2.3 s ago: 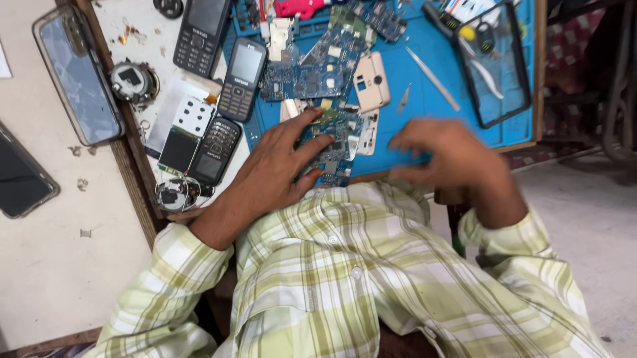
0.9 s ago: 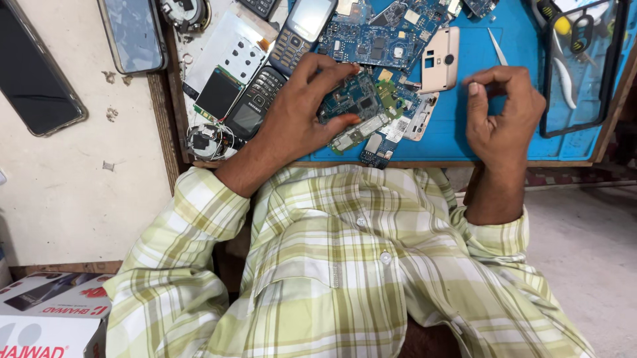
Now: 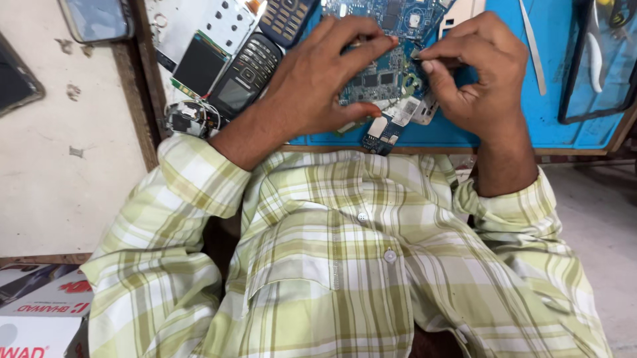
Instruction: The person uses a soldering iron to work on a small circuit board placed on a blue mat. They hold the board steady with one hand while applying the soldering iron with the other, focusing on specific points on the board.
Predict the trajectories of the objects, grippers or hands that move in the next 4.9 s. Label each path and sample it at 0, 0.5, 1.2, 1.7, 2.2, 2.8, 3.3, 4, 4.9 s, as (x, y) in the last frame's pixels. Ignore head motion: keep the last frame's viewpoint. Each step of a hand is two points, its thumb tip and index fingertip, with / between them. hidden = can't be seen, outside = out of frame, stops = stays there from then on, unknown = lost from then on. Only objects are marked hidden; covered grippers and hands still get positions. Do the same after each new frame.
blue-grey circuit board with chips: (373, 76) (374, 69) (373, 66) (370, 64) (369, 65) (365, 65) (356, 56) (355, 54) (362, 63)
small metal scalpel blade: (416, 57) (407, 64) (403, 77) (395, 76) (392, 77) (390, 72) (384, 58) (383, 63) (390, 66)
left hand: (375, 114)/(395, 38) (376, 107)/(392, 26) (376, 105)/(389, 24) (375, 102)/(388, 19) (373, 100)/(386, 19) (369, 100)/(382, 22) (358, 88)/(372, 12) (358, 88)/(373, 11) (364, 97)/(375, 20)
right hand: (428, 57)/(428, 54) (414, 71)/(415, 63) (412, 80)/(415, 73) (403, 80)/(405, 71) (399, 79)/(401, 74) (396, 78)/(397, 69) (386, 68)/(386, 59) (385, 68)/(384, 61) (393, 72)/(395, 63)

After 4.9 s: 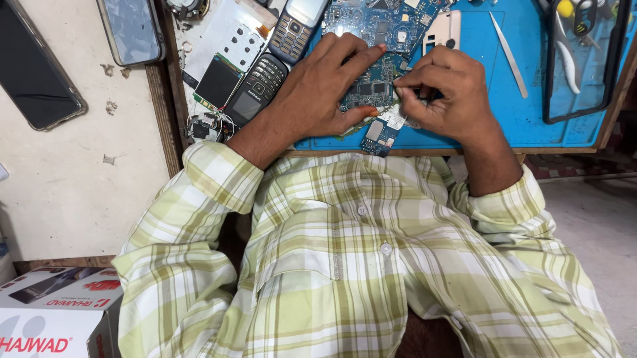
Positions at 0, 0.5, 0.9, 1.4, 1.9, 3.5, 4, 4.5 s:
blue-grey circuit board with chips: (370, 85) (371, 85) (375, 85) (375, 87) (375, 88) (386, 79) (357, 55) (381, 83)
small metal scalpel blade: (394, 86) (395, 85) (404, 75) (409, 70) (442, 63) (486, 59) (486, 59) hidden
toothbrush with pink figure handle: hidden hidden hidden hidden hidden hidden (510, 71) (486, 64)
left hand: (373, 115)/(380, 47) (373, 116)/(382, 48) (377, 116)/(390, 48) (374, 119)/(392, 50) (375, 124)/(387, 55) (396, 120)/(395, 31) (355, 45)/(347, 9) (380, 80)/(376, 39)
right hand: (400, 92)/(401, 83) (401, 89)/(403, 82) (410, 77)/(410, 70) (418, 71)/(420, 67) (453, 61)/(450, 57) outside (566, 25)/(528, 1) (440, 53)/(441, 29)

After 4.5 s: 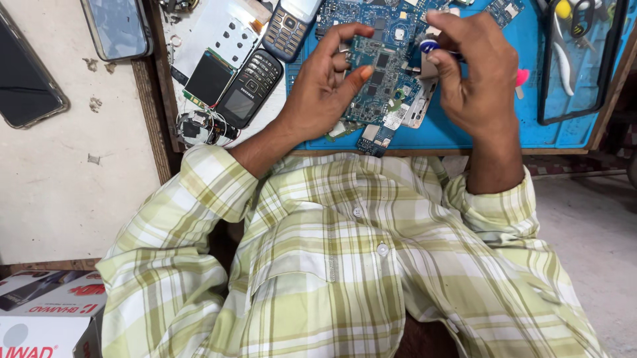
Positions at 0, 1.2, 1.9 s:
blue-grey circuit board with chips: (373, 80) (363, 94) (364, 89)
toothbrush with pink figure handle: (478, 62) (438, 74) (495, 54)
left hand: (372, 76)/(368, 34) (379, 101)/(373, 65) (374, 93)/(370, 58)
right hand: (433, 49)/(434, 26) (383, 74)/(402, 65) (453, 33)/(461, 33)

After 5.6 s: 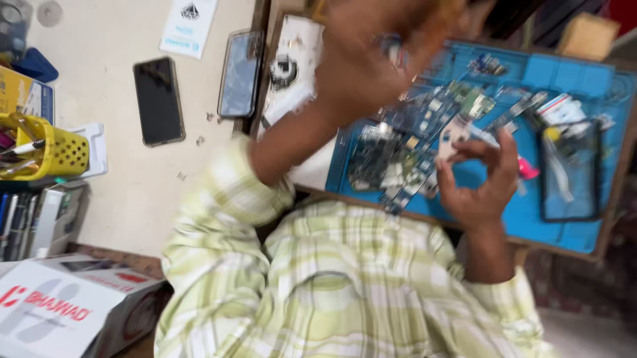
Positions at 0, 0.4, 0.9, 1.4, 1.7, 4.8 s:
yellow soldering iron: hidden (551, 146) (610, 161) outside (602, 161) hidden
right hand: (441, 161)/(499, 135) (489, 156)/(520, 151) outside/(593, 197) outside outside unknown

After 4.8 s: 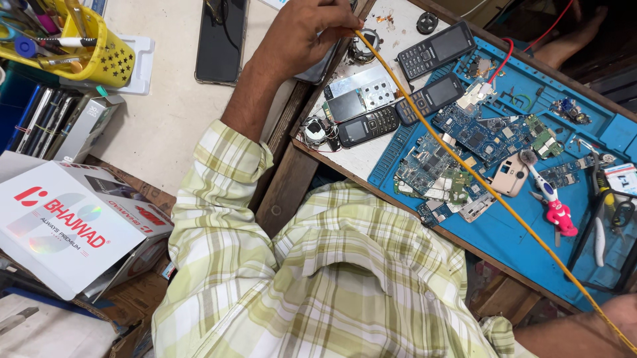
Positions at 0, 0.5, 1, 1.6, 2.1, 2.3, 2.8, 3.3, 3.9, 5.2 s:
blue-grey circuit board with chips: (425, 164) (425, 164) (425, 164) (434, 174) (431, 167) (434, 167) (439, 170) (439, 170) (464, 142) (488, 149)
yellow soldering iron: hidden hidden hidden (567, 266) (582, 265) (587, 268) (589, 264) (588, 264) (593, 263) (601, 273)
green circuit board with silver shields: (450, 186) (450, 186) (450, 186) (450, 186) (450, 186) (450, 186) (450, 186) (450, 186) (451, 200) (436, 181)
wide blue circuit board: (470, 132) (470, 132) (470, 132) (470, 132) (470, 132) (470, 132) (495, 142) (519, 131) (532, 134) (532, 134)
left hand: (351, 33)/(355, 25) (326, 44)/(341, 31) unknown

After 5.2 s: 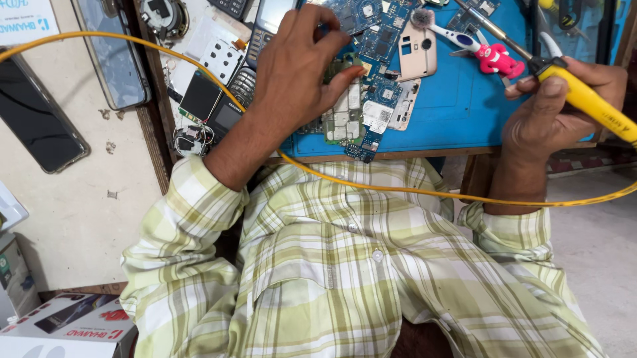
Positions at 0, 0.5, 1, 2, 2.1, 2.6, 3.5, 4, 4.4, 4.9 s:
yellow soldering iron: (569, 86) (589, 63) (597, 76) (533, 122) (529, 119) (549, 113) (528, 83) (501, 85) stops
green circuit board with silver shields: (343, 104) (344, 66) (344, 66) (344, 66) (344, 66) (344, 66) (344, 66) (328, 77) (315, 86) (318, 109)
long blue circuit board with gold chip: (379, 42) (402, 10) outside (370, 122) (370, 120) (373, 124) (469, 53) (515, 45) (524, 49) (522, 43)
narrow blue circuit board with white label: (372, 124) (372, 124) (372, 124) (372, 124) (372, 124) (372, 124) (372, 124) (372, 114) (351, 104) (349, 90)
left hand: (361, 73)/(347, 32) (397, 40)/outside outside (374, 109)/(373, 78) (375, 108)/(375, 76) (376, 115)/(374, 85) (427, 76)/(411, 19) (368, 140)/(331, 51) (342, 130)/(305, 46) (337, 125)/(333, 55)
right hand: (559, 81)/(573, 70) (620, 67)/(574, 82) (612, 74)/(588, 75) (529, 131)/(531, 102) (526, 128)/(528, 100) (552, 123)/(563, 97) (455, 94)/(526, 68) (445, 85)/(501, 66) (441, 85)/(489, 66) (446, 80)/(493, 63)

